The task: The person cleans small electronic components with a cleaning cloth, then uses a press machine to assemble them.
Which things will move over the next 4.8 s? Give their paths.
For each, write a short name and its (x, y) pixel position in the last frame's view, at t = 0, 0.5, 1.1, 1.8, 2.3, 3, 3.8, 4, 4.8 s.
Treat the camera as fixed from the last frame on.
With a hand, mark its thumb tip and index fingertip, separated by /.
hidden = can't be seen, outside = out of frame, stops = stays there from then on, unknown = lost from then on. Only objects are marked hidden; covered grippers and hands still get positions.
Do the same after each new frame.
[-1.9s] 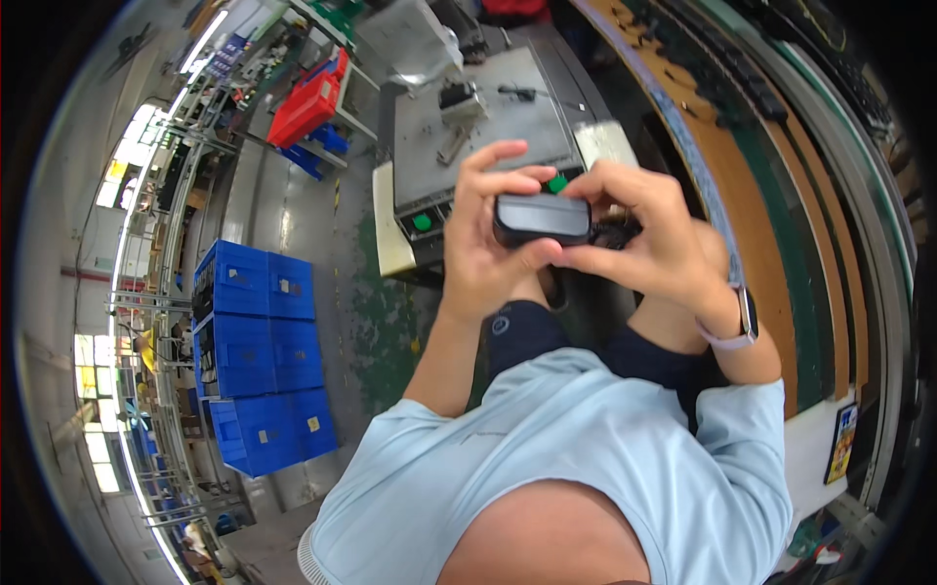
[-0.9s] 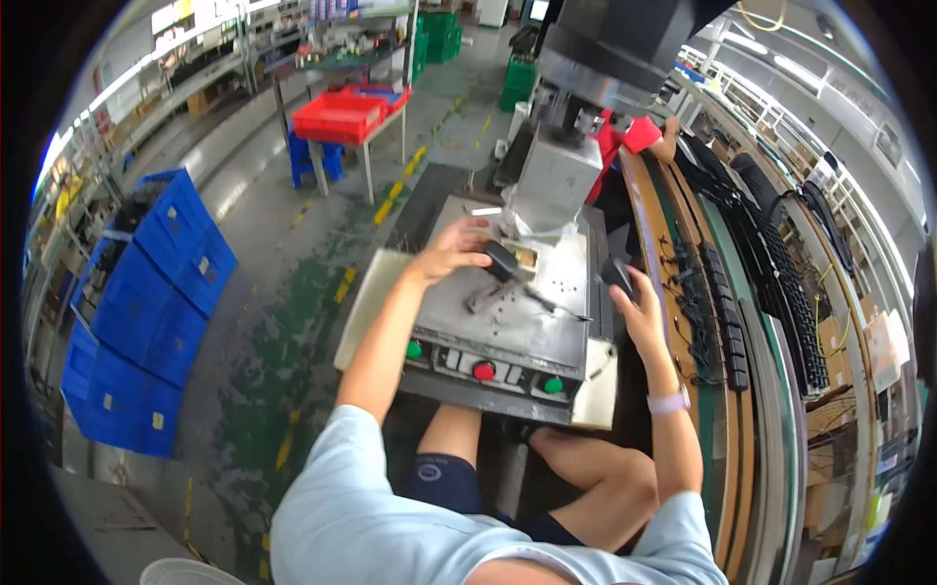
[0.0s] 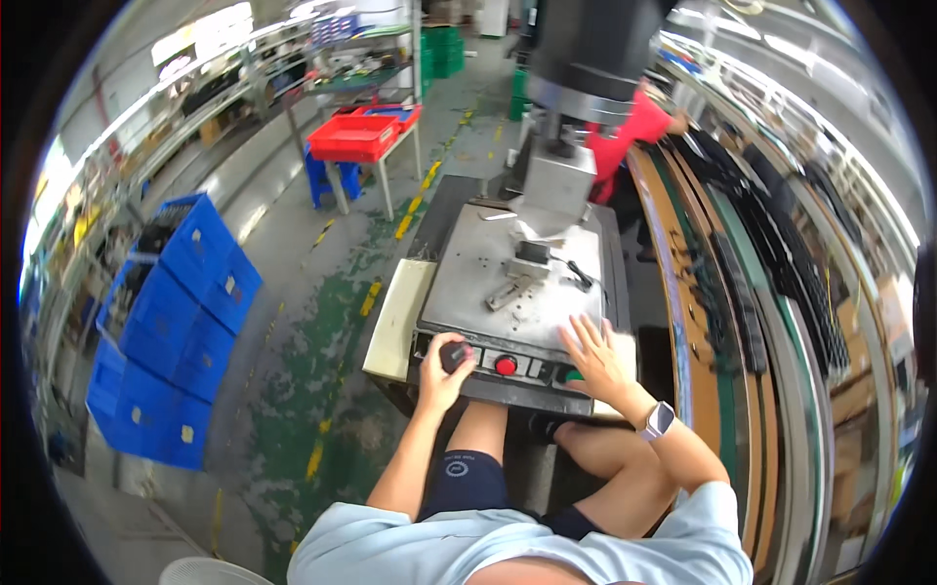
black power adapter with cord: (533, 253) (533, 253) (533, 253) (523, 241) (433, 363) (637, 319) hidden hidden hidden
black power adapter with cord: (452, 355) (800, 355) hidden hidden hidden hidden hidden hidden hidden
black power adapter with cord: hidden (759, 358) (746, 341) (671, 269) (520, 244) (522, 244) (524, 244) (524, 244) (429, 365)
black power adapter with cord: hidden (748, 338) (748, 338) (748, 338) (748, 338) (748, 338) (748, 329) (776, 313) (517, 242)
left hand: (467, 366)/(461, 342) (484, 405)/(492, 406) (545, 434)/(557, 421) (515, 251)/(511, 215) (442, 363)/(436, 344) (528, 345)/(543, 306) (527, 343)/(533, 337) (493, 275)/(485, 260) (444, 366)/(435, 348)
right hand: (577, 381)/(566, 326) (789, 367)/(800, 356) (732, 345)/(752, 354) (664, 284)/(666, 257) (527, 275)/(517, 236) (627, 347)/(634, 338) (737, 336)/(756, 343) (764, 318)/(786, 303) (528, 267)/(516, 234)

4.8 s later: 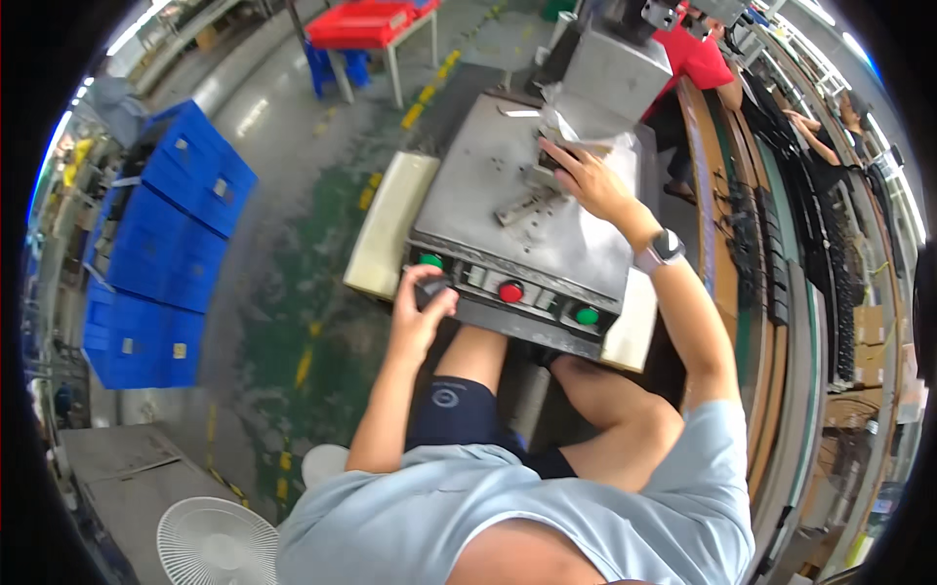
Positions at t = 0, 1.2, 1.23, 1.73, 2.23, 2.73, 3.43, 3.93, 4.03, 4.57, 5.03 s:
black power adapter with cord: hidden hidden hidden hidden hidden hidden (744, 474) (744, 474) (744, 474) (761, 448) (702, 467)
row of black power adapters: (773, 256) (773, 256) (773, 256) (773, 237) (757, 240) (764, 343) (782, 406) stops
left hand: (449, 294)/(439, 271) (480, 369)/(485, 360) (482, 369)/(488, 361) (467, 390)/(467, 377) (460, 392)/(457, 383) (471, 384)/(470, 374) (468, 370)/(468, 366) (467, 375)/(468, 370) (462, 376)/(465, 371) (597, 443)/(607, 436) (681, 494)/(723, 455)
right hand: (563, 187)/(555, 147) (807, 428)/(816, 431) (808, 412)/(818, 414) (767, 247)/(780, 251) (750, 194)/(759, 184) (763, 271)/(768, 261) (769, 412)/(766, 424) (767, 423)/(759, 431) (764, 426)/(758, 428) (751, 455)/(785, 432) (686, 499)/(747, 469)

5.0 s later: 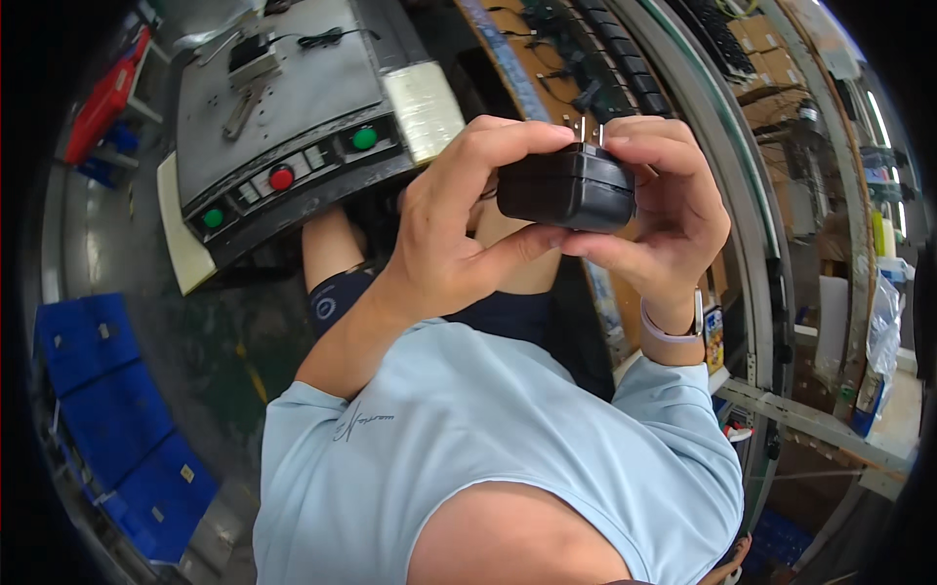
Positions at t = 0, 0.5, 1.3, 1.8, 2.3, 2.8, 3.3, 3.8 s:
black power adapter with cord: (567, 187) (477, 237) (447, 211) (424, 193) (428, 214) (501, 252) (544, 246) (521, 220)
white cleaning cloth: hidden hidden hidden hidden (703, 421) (661, 435) (626, 273) (680, 300)
left hand: (560, 240)/(569, 147) (502, 276)/(488, 204) (478, 234)/(453, 175) (387, 159)/(426, 147) (465, 269)/(429, 158) (514, 303)/(520, 211) (550, 310)/(565, 215) (533, 280)/(532, 170)
right hand: (562, 240)/(619, 140) (478, 274)/(504, 212) (460, 240)/(477, 192) (454, 217)/(444, 206) (475, 232)/(448, 246) (667, 434)/(689, 433) (636, 301)/(669, 267) (741, 307)/(752, 306)

